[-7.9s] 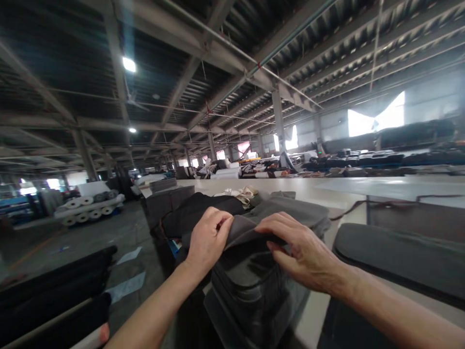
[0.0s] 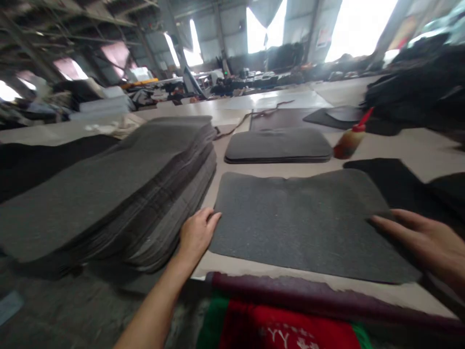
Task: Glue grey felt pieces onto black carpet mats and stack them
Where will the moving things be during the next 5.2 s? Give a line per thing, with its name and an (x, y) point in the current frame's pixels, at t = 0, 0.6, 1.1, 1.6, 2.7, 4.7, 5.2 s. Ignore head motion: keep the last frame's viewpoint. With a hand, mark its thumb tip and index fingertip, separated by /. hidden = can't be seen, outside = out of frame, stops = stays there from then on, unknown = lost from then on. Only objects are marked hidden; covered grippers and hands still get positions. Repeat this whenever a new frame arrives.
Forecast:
grey felt piece: (302, 223) (274, 221) (272, 221) (281, 223) (282, 224) (291, 240) (316, 186)
left hand: (219, 214)/(216, 219) (216, 211)/(213, 217) (215, 210)/(212, 217) (227, 219)/(221, 207) (231, 198)/(221, 186) (219, 286)/(236, 252) (217, 182)/(224, 189)

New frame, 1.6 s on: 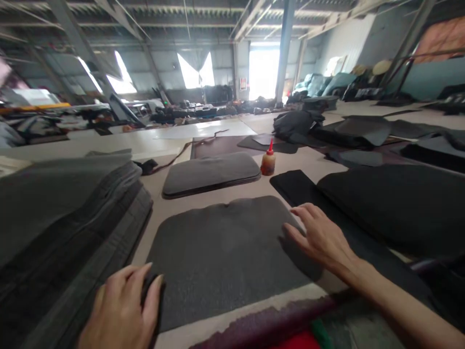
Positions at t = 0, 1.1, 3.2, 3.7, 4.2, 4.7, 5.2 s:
grey felt piece: (229, 254) (234, 252) (241, 270) (239, 216) (209, 97) (214, 165) (213, 166)
black carpet mat: hidden hidden hidden (239, 230) (210, 114) hidden hidden
left hand: (159, 280)/(153, 265) (170, 244)/(157, 233) outside/(179, 319) (124, 247)/(141, 248) (127, 122)/(128, 111) (179, 186)/(180, 179) (165, 193)/(177, 182)
right hand: (286, 225)/(288, 214) (265, 218)/(277, 200) unknown

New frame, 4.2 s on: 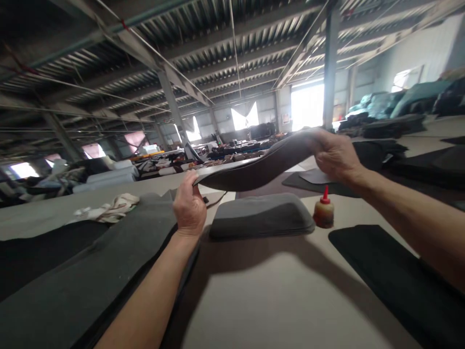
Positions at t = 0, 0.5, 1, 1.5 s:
grey felt piece: (258, 160) (259, 209) (258, 211) (259, 215)
left hand: (196, 186)/(198, 176) (226, 227)/(227, 220) (213, 234)/(224, 222) (218, 265)/(226, 247)
right hand: (304, 143)/(300, 139) (296, 219)/(292, 219) (303, 224)/(293, 217) (315, 240)/(300, 229)

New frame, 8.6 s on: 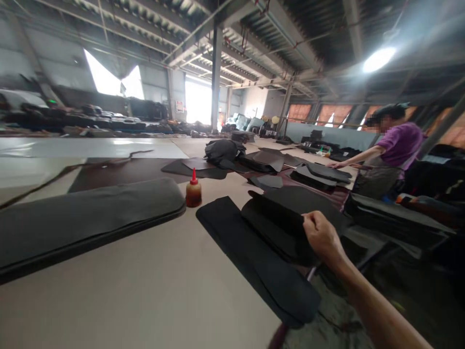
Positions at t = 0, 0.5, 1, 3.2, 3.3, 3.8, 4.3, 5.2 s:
black carpet mat: (291, 213) (273, 225) outside outside stops
glue bottle with red nozzle: (193, 193) (193, 193) (193, 193) hidden (118, 281) outside hidden outside
right hand: (305, 219)/(303, 221) (264, 242)/(259, 245) outside/(166, 342) unknown

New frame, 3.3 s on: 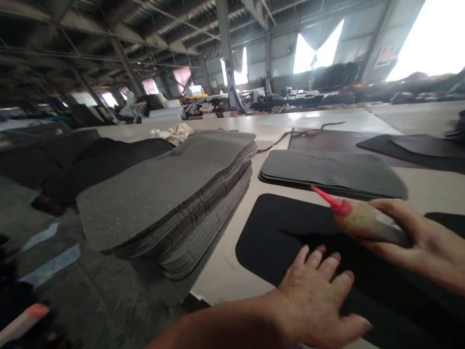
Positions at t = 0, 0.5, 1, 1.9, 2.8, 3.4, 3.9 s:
glue bottle with red nozzle: (363, 221) (298, 240) (283, 244) (284, 191) (433, 215) outside hidden
left hand: (388, 332)/(356, 274) (380, 330)/(362, 267) (377, 323)/(365, 272) (383, 328)/(355, 275) (338, 287)/(336, 262) (311, 258)/(301, 231) (313, 259)/(294, 226)
right hand: (368, 240)/(364, 210) (302, 249)/(298, 228) (284, 246)/(284, 235) (283, 194)/(285, 187) (425, 218)/(431, 205) outside unknown

